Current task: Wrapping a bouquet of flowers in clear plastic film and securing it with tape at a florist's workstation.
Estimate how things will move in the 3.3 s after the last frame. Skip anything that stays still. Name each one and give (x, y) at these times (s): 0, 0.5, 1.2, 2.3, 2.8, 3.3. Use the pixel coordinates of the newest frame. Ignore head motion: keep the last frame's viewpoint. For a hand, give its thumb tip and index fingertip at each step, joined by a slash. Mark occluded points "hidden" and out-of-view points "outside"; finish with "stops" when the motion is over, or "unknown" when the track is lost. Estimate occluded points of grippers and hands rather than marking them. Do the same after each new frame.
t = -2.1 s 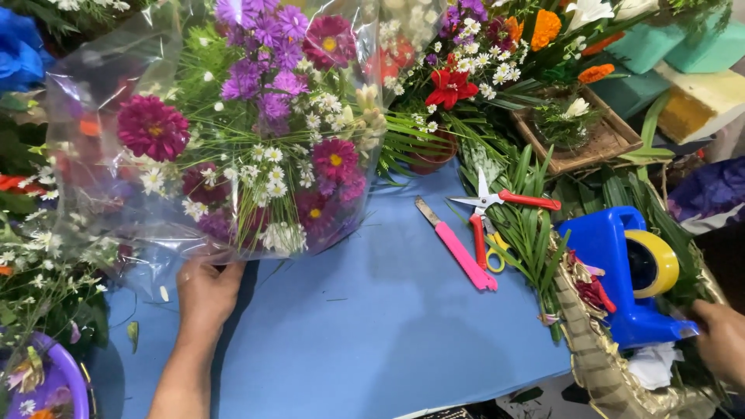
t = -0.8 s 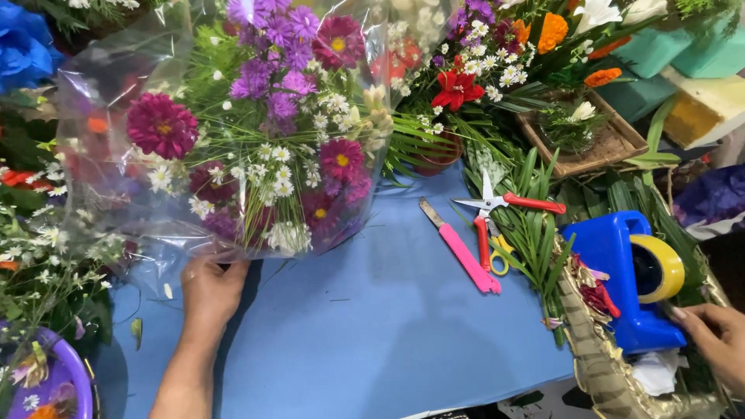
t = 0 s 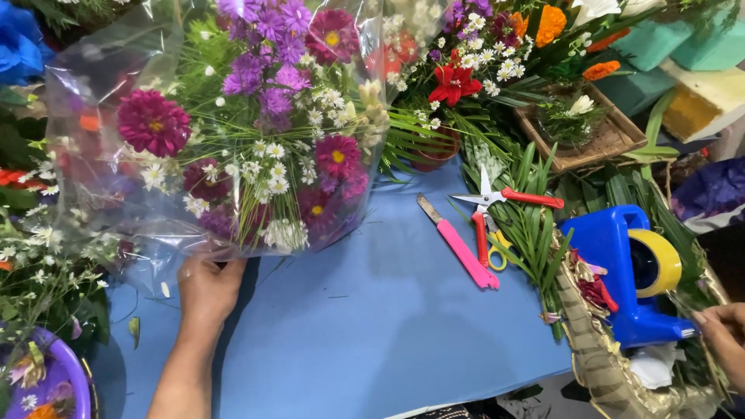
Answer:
strip of clear tape: (684, 307) (680, 315) (682, 321) (685, 326) stops
right hand: (694, 315)/(702, 316) (689, 331)/(691, 344) (691, 332)/(696, 335) (685, 329)/(700, 351) (688, 333)/(681, 336) (685, 335)/(688, 334)

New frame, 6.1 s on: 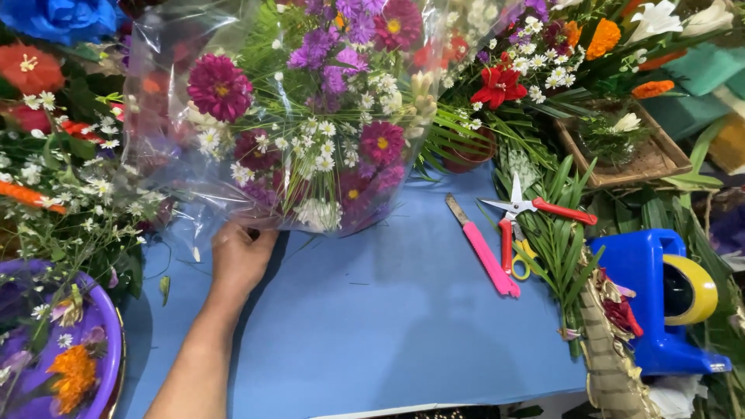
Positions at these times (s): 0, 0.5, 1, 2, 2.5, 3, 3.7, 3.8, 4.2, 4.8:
strip of clear tape: hidden (388, 280) (301, 253) hidden hidden hidden hidden hidden hidden hidden
left hand: (270, 224)/(267, 226) (272, 226)/(268, 233) (271, 222)/(272, 225) (278, 232)/(274, 239) (282, 230)/(278, 223) (278, 222)/(277, 220) (272, 225)/(270, 227) (275, 224)/(272, 225) (271, 220)/(270, 218) (272, 217)/(270, 204)

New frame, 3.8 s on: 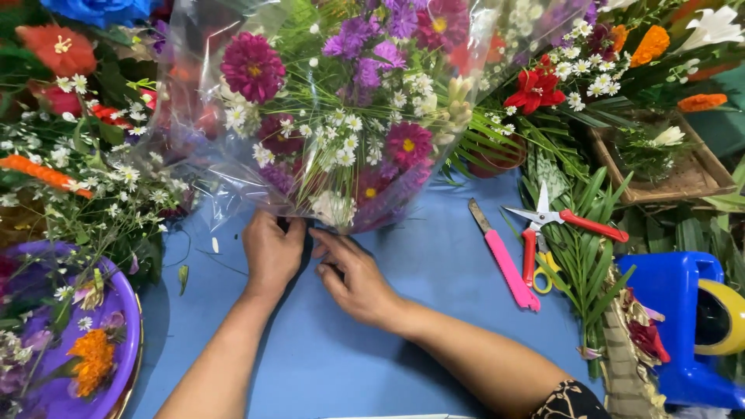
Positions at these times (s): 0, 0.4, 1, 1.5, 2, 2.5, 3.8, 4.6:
left hand: (294, 218)/(292, 219) (291, 214)/(290, 212) (293, 211)/(292, 198) (291, 207)/(290, 194) (292, 210)/(286, 197) (296, 211)/(284, 198) (287, 217)/(284, 212) (288, 213)/(290, 205)
right hand: (323, 264)/(312, 229) (319, 254)/(316, 251) (317, 253)/(311, 243) (318, 250)/(310, 235) (321, 253)/(311, 232) (319, 251)/(314, 246) (320, 251)/(319, 245) (320, 251)/(311, 238)

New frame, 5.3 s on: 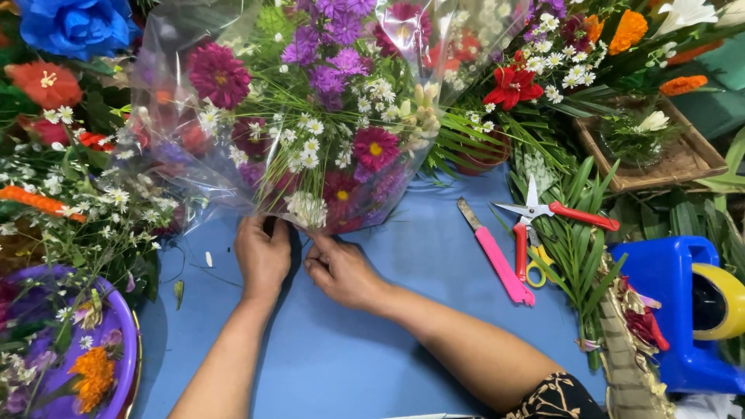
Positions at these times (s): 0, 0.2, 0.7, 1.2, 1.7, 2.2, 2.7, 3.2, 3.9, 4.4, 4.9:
left hand: (278, 221)/(277, 210) (278, 222)/(275, 209) (274, 222)/(271, 203) (274, 220)/(270, 199) (273, 214)/(251, 195) (263, 210)/(258, 203) (271, 219)/(272, 219) (282, 221)/(282, 223) (289, 221)/(286, 225) (280, 225)/(283, 240) (264, 225)/(255, 230)
right hand: (308, 262)/(298, 233) (317, 258)/(302, 239) (424, 195)/(422, 176) (421, 173)/(415, 161) (420, 176)/(411, 161) (418, 177)/(409, 162) (416, 174)/(407, 161) (414, 175)/(407, 161) (410, 176)/(404, 161) stops

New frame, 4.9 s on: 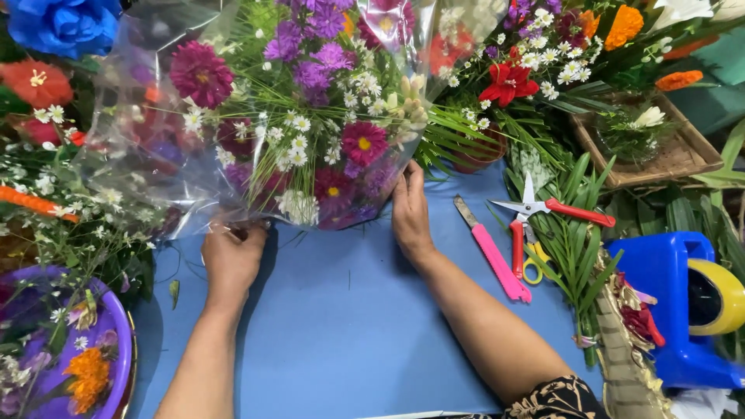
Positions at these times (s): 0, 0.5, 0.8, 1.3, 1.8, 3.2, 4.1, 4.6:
left hand: (258, 224)/(249, 228) (258, 219)/(255, 231) (271, 228)/(265, 236) (281, 227)/(281, 236) (280, 214)/(274, 240) (285, 219)/(280, 226) (288, 215)/(270, 244) (288, 217)/(282, 229)
right hand: (402, 174)/(400, 156) (330, 276)/(332, 252) (309, 261)/(304, 231) (308, 259)/(303, 227) (309, 261)/(301, 227) (322, 276)/(311, 247) (738, 320)/(735, 328) (719, 343)/(722, 364)

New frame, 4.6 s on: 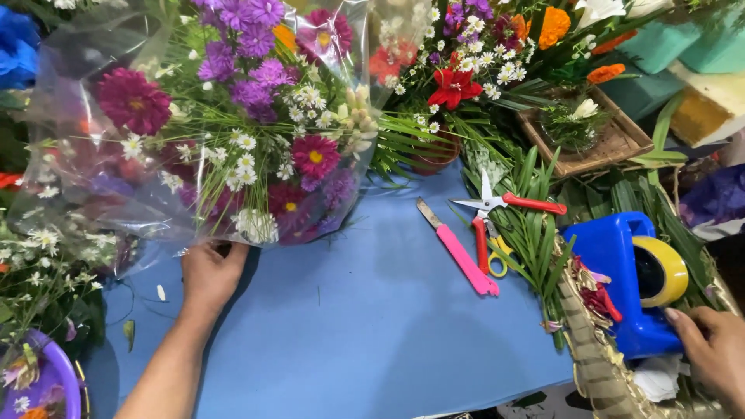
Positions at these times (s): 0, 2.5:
strip of clear tape: (665, 310) (690, 329)
right hand: (670, 310)/(675, 330) (692, 342)/(696, 343)

